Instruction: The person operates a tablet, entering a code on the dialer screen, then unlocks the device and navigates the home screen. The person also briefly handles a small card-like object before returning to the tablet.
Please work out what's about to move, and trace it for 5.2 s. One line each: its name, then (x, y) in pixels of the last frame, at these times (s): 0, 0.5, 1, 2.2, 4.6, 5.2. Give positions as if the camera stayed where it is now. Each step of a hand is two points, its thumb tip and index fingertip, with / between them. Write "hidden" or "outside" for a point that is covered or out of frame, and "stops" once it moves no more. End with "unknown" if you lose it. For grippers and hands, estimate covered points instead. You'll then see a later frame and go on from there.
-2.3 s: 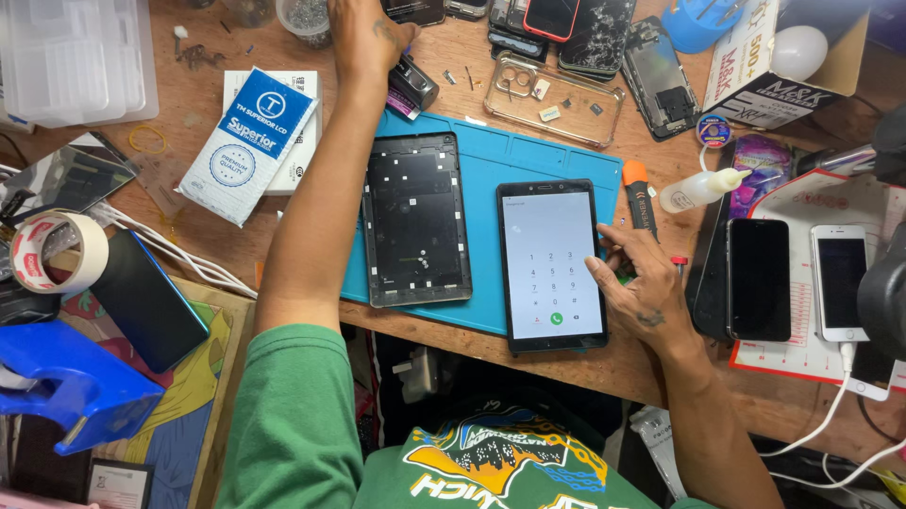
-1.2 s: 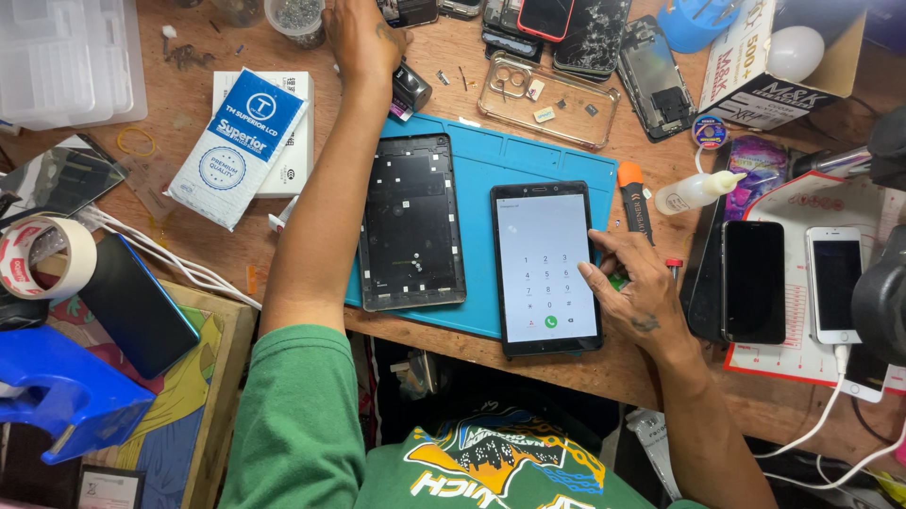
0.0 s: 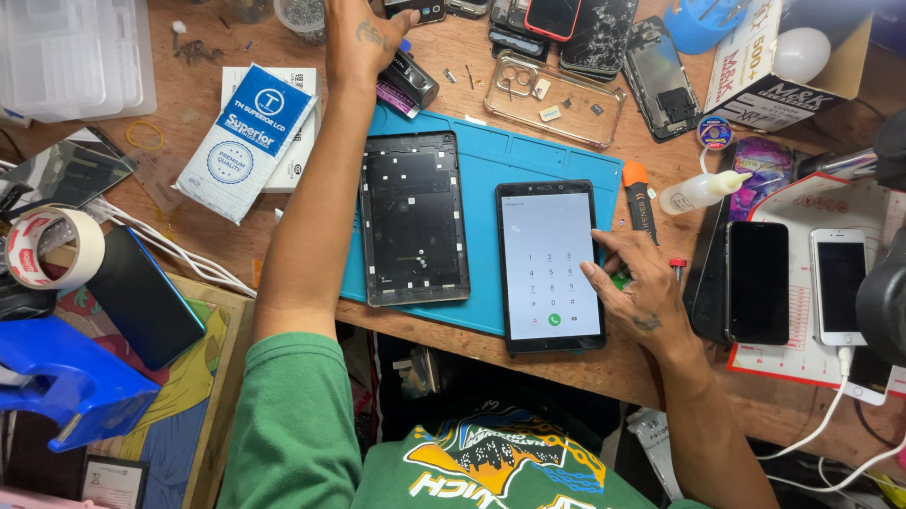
right hand: (584, 268)/(596, 235) (584, 268)/(595, 235) (583, 268)/(595, 235) (586, 265)/(601, 230) (528, 15)/(535, 15) (588, 213)/(597, 186)

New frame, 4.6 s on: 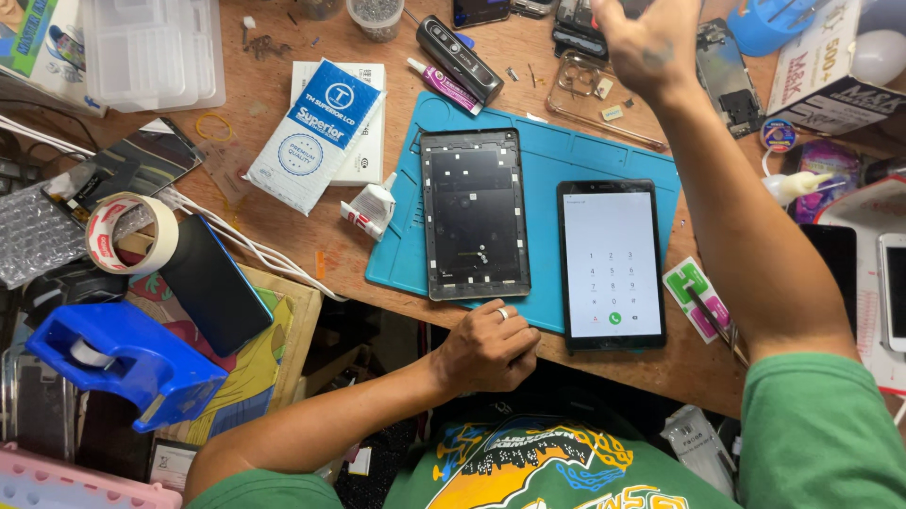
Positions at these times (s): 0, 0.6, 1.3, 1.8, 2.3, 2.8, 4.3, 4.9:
left hand: (529, 343)/(522, 345) (535, 349)/(530, 349) (534, 345)/(530, 344) (536, 343)/(531, 345) (537, 340)/(531, 342) (543, 340)/(536, 342) (596, 315)/(550, 260) (608, 281)/(589, 238)
right hand: (603, 12)/(608, 13) (657, 207)/(668, 180) (661, 211)/(671, 190) (657, 210)/(665, 193) (664, 207)/(668, 190) (663, 207)/(669, 183) (675, 248)/(678, 213) (683, 249)/(682, 209)

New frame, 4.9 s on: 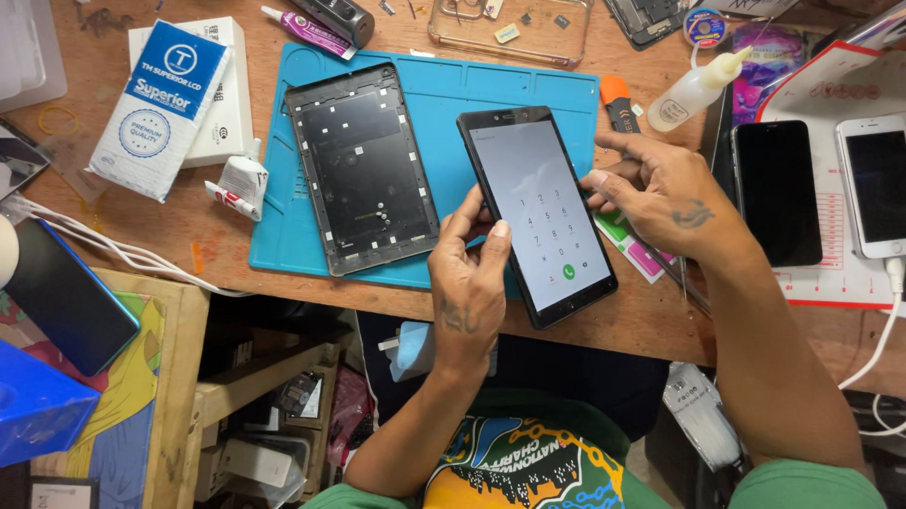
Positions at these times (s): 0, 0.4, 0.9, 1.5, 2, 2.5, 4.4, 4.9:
black tablet with lit dialer screen: (538, 215) (535, 201) (542, 190) (541, 207) (531, 213) (531, 216) (529, 208) (529, 208)
metal tweezers: (675, 276) (675, 276) (675, 276) (675, 276) (646, 247) (642, 190) (630, 126) (630, 126)
left hand: (505, 225)/(488, 182) (484, 213)/(483, 165) (481, 213)/(483, 167) (480, 213)/(483, 170) (508, 216)/(495, 176) (508, 243)/(463, 202) outside unknown
right hand: (597, 179)/(595, 135) (587, 176)/(598, 136) (511, 303)/(490, 236) (547, 290)/(540, 238) (637, 272)/(655, 241) (641, 195)/(651, 185) (615, 225)/(633, 200) (613, 226)/(631, 198)

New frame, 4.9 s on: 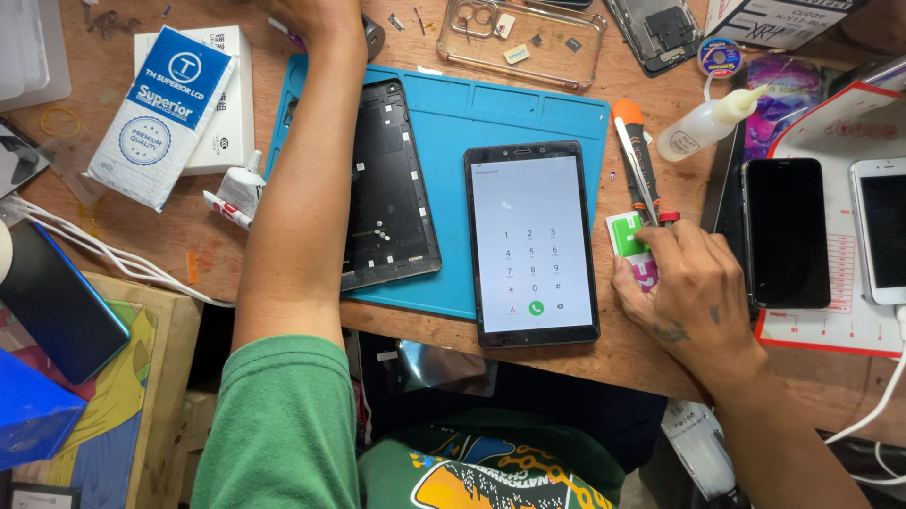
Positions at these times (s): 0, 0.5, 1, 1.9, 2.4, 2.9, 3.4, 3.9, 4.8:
green and pink wipe sachet: (633, 250) (633, 250) (651, 244) (634, 261) (679, 251) (671, 232) (619, 228) (595, 71) (595, 71)
small white folded wipe: hidden hidden hidden hidden hidden hidden (781, 176) (637, 205) (540, 288)
right hand: (620, 262)/(640, 235) (629, 273)/(641, 235) (667, 242)/(673, 209) (629, 255)/(630, 238) (702, 203)/(692, 201) (684, 200)/(711, 159) (797, 175)/(801, 172) (639, 209)/(628, 205) (546, 280)/(550, 279)

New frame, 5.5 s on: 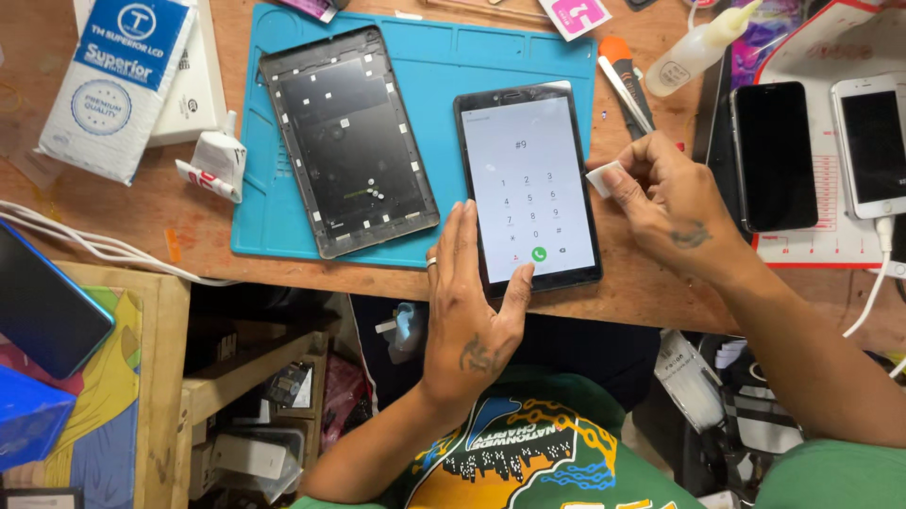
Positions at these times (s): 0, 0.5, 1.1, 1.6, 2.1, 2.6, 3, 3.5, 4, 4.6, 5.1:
black tablet with lit dialer screen: (527, 188) (532, 183) (525, 163) (525, 164) (524, 164) (528, 165) (541, 172) (540, 183) (541, 181) (539, 185) (533, 188)
small white folded wipe: (604, 178) (637, 173) (637, 127) hidden hidden hidden hidden (619, 152) (610, 169) (622, 158) (569, 187)
left hand: (529, 269)/(466, 205) (587, 294)/(535, 187) (558, 272)/(494, 192) (556, 274)/(519, 193) (553, 277)/(522, 193) (560, 276)/(526, 193) (550, 297)/(529, 186) (554, 290)/(548, 201) (558, 287)/(556, 203) (565, 293)/(539, 206) (521, 304)/(482, 266)
right hand: (612, 174)/(622, 177) (651, 156)/(640, 166) (619, 128)/(594, 135) (571, 116)/(564, 125) (567, 116)/(566, 121) (571, 117)/(572, 125) (609, 127)/(590, 136) (587, 153)/(585, 149) (583, 170)/(593, 147) (619, 162)/(596, 134) (574, 197)/(576, 178)

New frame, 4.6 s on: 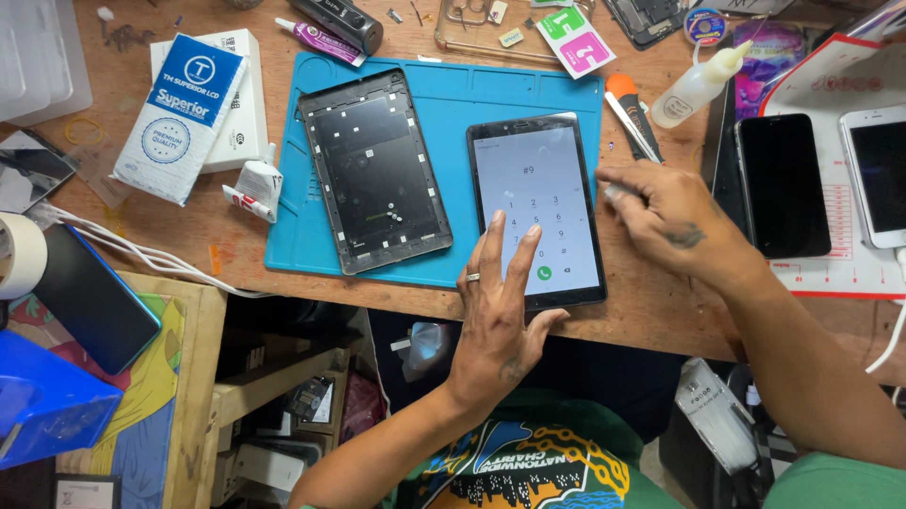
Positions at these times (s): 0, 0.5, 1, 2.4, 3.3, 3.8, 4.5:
black tablet with lit dialer screen: (537, 212) (531, 215) (522, 210) stops
small white folded wipe: (617, 188) (564, 214) (479, 247) (479, 241) (476, 292) (491, 306) (547, 244)
left hand: (564, 315)/(535, 231) (521, 325)/(483, 286) (506, 318)/(484, 311) (502, 320)/(478, 317) stops
right hand: (614, 191)/(593, 165) (569, 223)/(569, 205) (492, 249)/(492, 246) (488, 255)/(493, 251) (489, 279)/(493, 278) (515, 293)/(515, 289) (539, 272)/(538, 269)

